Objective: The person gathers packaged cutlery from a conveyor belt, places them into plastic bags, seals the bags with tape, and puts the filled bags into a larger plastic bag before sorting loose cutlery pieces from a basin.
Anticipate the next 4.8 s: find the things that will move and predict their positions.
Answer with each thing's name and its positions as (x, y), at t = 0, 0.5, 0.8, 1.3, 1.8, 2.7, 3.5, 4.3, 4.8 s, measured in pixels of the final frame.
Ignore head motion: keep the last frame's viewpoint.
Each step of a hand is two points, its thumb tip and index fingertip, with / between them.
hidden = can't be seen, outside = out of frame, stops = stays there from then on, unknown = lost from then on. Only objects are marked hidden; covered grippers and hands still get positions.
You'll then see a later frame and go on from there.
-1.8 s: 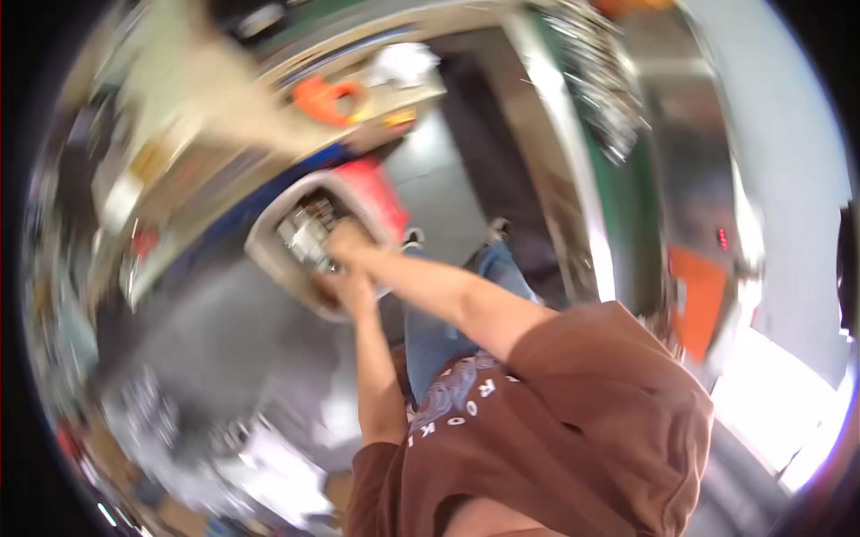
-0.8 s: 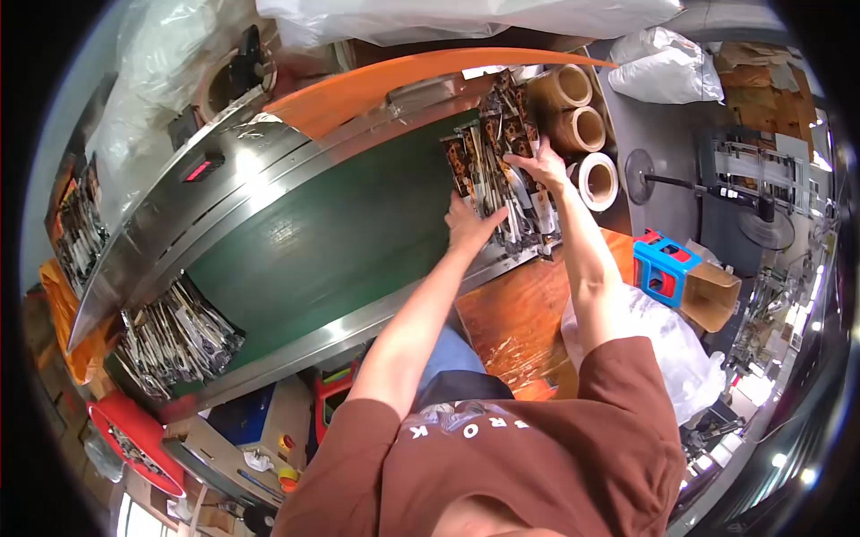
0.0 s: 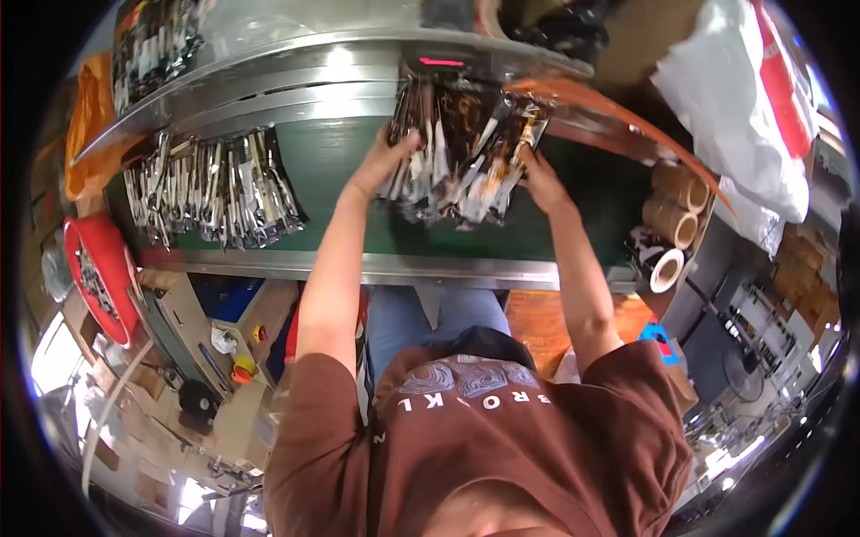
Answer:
bundle of wrapped cutlery packets: (460, 150) (415, 164) (393, 241) (268, 470) (320, 458) (323, 470) (326, 467) (319, 470) hidden
clear plastic bag filled with cutlery: (310, 409) (310, 409) (310, 409) (310, 409) (310, 409) (310, 409) (313, 409) (318, 416) (337, 451)
left hand: (423, 146)/(404, 134) (425, 147)/(418, 131) (404, 229)/(408, 202) (269, 436)/(268, 424) (318, 427)/(312, 415) (327, 432)/(336, 432) (354, 437)/(355, 429) (330, 449)/(337, 456) (339, 471)/(343, 472)
right hand: (508, 157)/(512, 154) (470, 134)/(451, 135) (441, 175)/(435, 176) (257, 428)/(259, 410) (329, 434)/(330, 426) (314, 444)/(318, 448) (312, 432)/(320, 441) (303, 433)/(309, 438) (334, 488)/(341, 491)

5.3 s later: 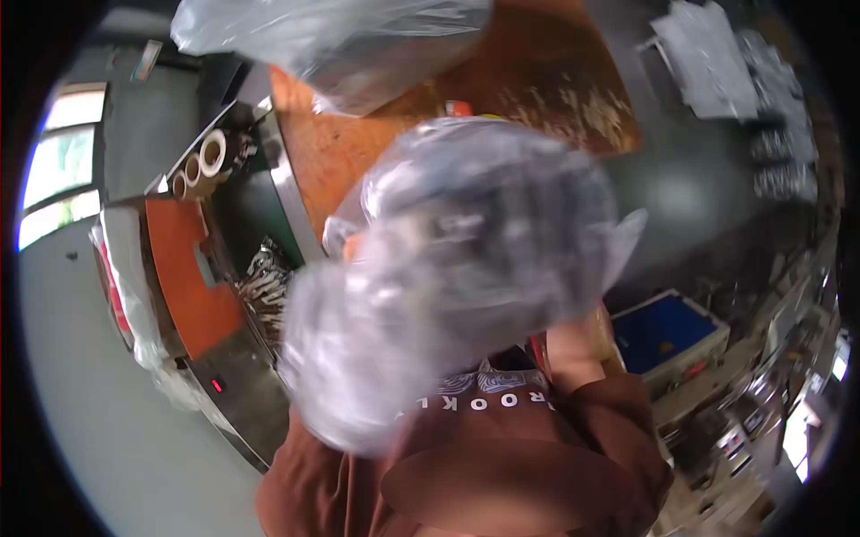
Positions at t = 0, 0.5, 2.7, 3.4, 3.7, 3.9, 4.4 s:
clear plastic bag filled with cutlery: (457, 262) (378, 168) (379, 174) (417, 203) (421, 300) (343, 331) hidden
orange tape dispenser with yellow tape: (464, 111) (464, 111) (556, 157) (551, 149) stops
large translucent plastic bag: (343, 40) (343, 40) (343, 40) (343, 40) (343, 40) (343, 40) (368, 6)
left hand: (426, 273)/(420, 252) (361, 204)/(350, 192) (384, 182)/(379, 179) (305, 194)/(317, 188) (327, 249)/(375, 241) (251, 209)/(317, 180) outside
right hand: (564, 210)/(544, 191) (410, 127)/(407, 124) (538, 172)/(544, 154) (489, 195)/(480, 187) (476, 237)/(470, 212) (372, 253)/(366, 205) unknown

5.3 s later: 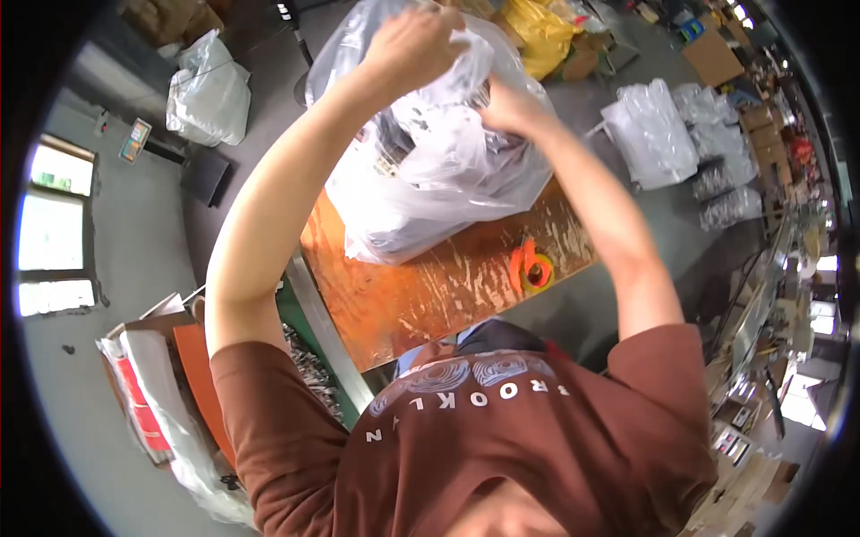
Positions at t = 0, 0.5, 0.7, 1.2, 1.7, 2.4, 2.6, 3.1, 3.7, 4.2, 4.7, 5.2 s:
clear plastic bag filled with cutlery: (464, 134) hidden hidden hidden (551, 79) hidden hidden hidden hidden hidden hidden hidden
large translucent plastic bag: (423, 148) (386, 143) (418, 150) (415, 146) (427, 118) (442, 139) (399, 145) stops
thin clear plastic bag: hidden hidden hidden hidden hidden hidden (186, 477) (171, 427) outside (415, 531) (592, 411) (585, 434)
left hand: (459, 46)/(439, 15) (476, 121)/(479, 102) (478, 140)/(480, 123) (495, 121)/(498, 109) (312, 190)/(311, 199) (233, 347)/(237, 322) (256, 440)/(256, 432) (332, 502)/(329, 496) outside outside (625, 397)/(627, 389) (614, 417)/(611, 413)
right hand: (470, 105)/(496, 74) (525, 115)/(519, 99) (526, 128)/(519, 99) (543, 104)/(520, 93) (628, 26)/(616, 22) (391, 113)/(409, 106) (159, 422)/(156, 412) (153, 428)/(156, 420) outside outside (555, 439)/(549, 438) (563, 458)/(556, 453)

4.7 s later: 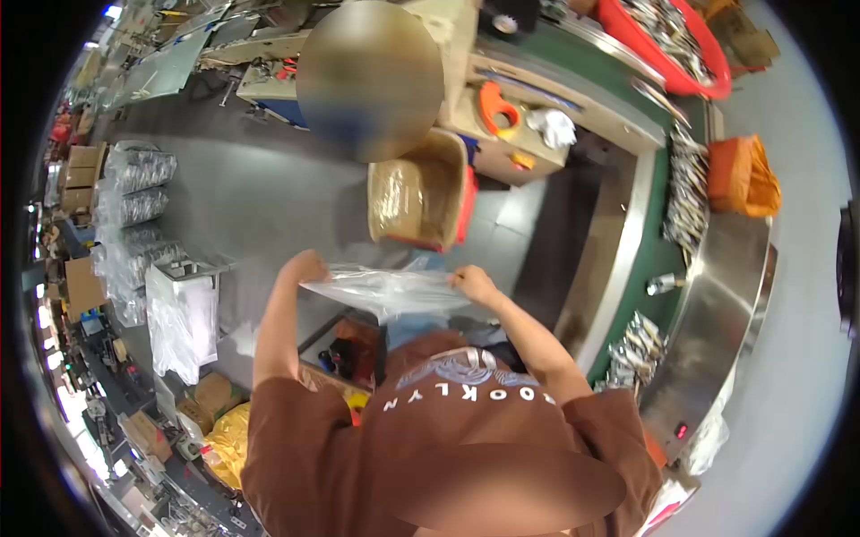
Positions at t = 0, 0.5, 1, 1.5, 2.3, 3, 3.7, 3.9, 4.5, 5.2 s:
thin clear plastic bag: (390, 289) (422, 178) (417, 187) (420, 180) stops
bundle of wrapped cutlery packets: (578, 451) (578, 451) (578, 451) (578, 451) (567, 460) (575, 444) (610, 416) (602, 415) (630, 418) (639, 403)
single wrapped cutlery packet: hidden hidden hidden hidden hidden (564, 483) (626, 448) (597, 440) hidden hidden
left hand: (335, 272)/(327, 268) (370, 163)/(370, 170) (387, 218)/(393, 216) (406, 134)/(400, 127) (596, 470)/(608, 463) (634, 436)/(639, 429) (627, 411)/(634, 382) (626, 412)/(634, 382) (653, 413)/(642, 397) (653, 403)/(655, 362)
right hand: (459, 275)/(464, 272) (474, 174)/(476, 183) (456, 221)/(459, 229) (537, 345)/(535, 345) (573, 483)/(559, 483) (581, 469)/(576, 469) (631, 451)/(630, 448) (602, 447)/(592, 455) (633, 442)/(627, 431) (646, 419)/(636, 406)

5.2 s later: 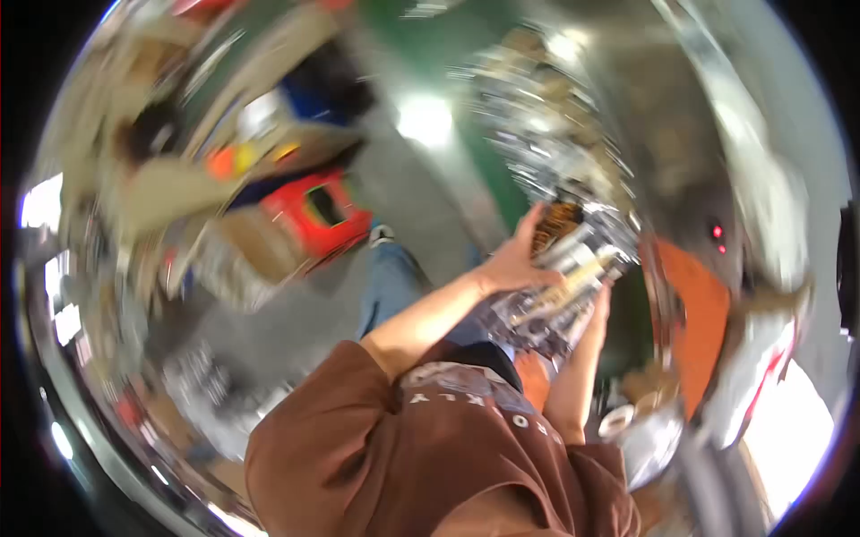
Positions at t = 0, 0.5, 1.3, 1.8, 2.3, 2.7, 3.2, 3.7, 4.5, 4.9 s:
bundle of wrapped cutlery packets: (562, 279) (206, 288) (214, 259) hidden hidden hidden (208, 281) hidden hidden hidden
bundle of wrapped cutlery packets: (544, 128) (544, 128) (544, 128) (553, 169) (536, 158) (550, 115) (263, 194) (237, 276) (224, 286) (229, 279)
left hand: (557, 282)/(534, 207) (191, 288)/(196, 279) (223, 254)/(217, 256) (450, 22)/outside (553, 144)/(544, 122) (571, 86)/(560, 93) (234, 202)/(245, 193) (247, 281)/(245, 272) (246, 280)/(251, 279) (277, 271)/(263, 278)
right hand: (601, 291)/(581, 276) (210, 246)/(222, 245) (212, 267)/(210, 255) (617, 228)/(607, 253) (551, 150)/(547, 160) (582, 88)/(568, 95) (223, 201)/(237, 193) (252, 297)/(245, 306) (251, 276)/(241, 295) (242, 270)/(234, 280)

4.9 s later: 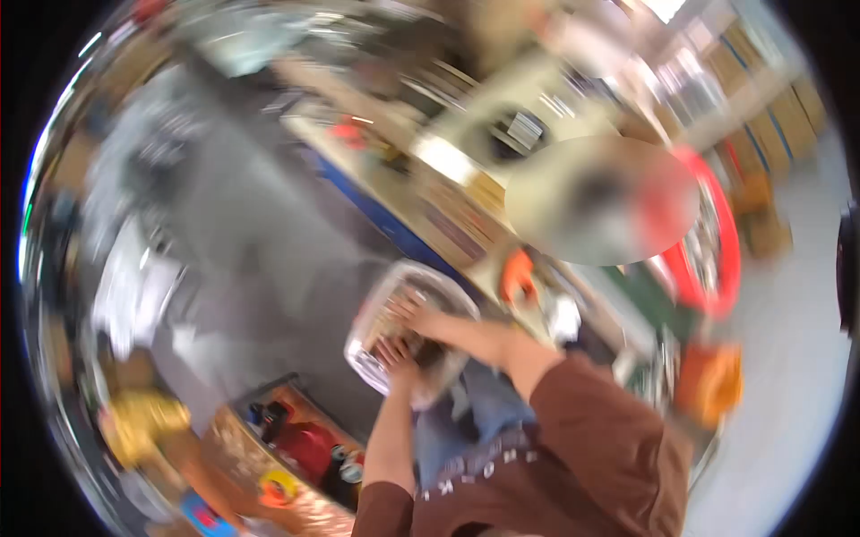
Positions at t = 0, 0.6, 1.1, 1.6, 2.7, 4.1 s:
bundle of wrapped cutlery packets: (410, 333) (582, 374) hidden hidden hidden hidden
single wrapped cutlery packet: hidden hidden hidden (698, 260) (716, 228) (720, 254)
left hand: (409, 360)/(393, 341) (614, 374)/(613, 368) (694, 336)/(693, 334) (682, 264)/(679, 255) (721, 214)/(720, 222) (714, 261)/(710, 254)
right hand: (413, 332)/(392, 317) (648, 407)/(641, 408) (650, 407)/(646, 410) (729, 294)/(731, 293) (723, 261)/(722, 261) (731, 284)/(728, 290)

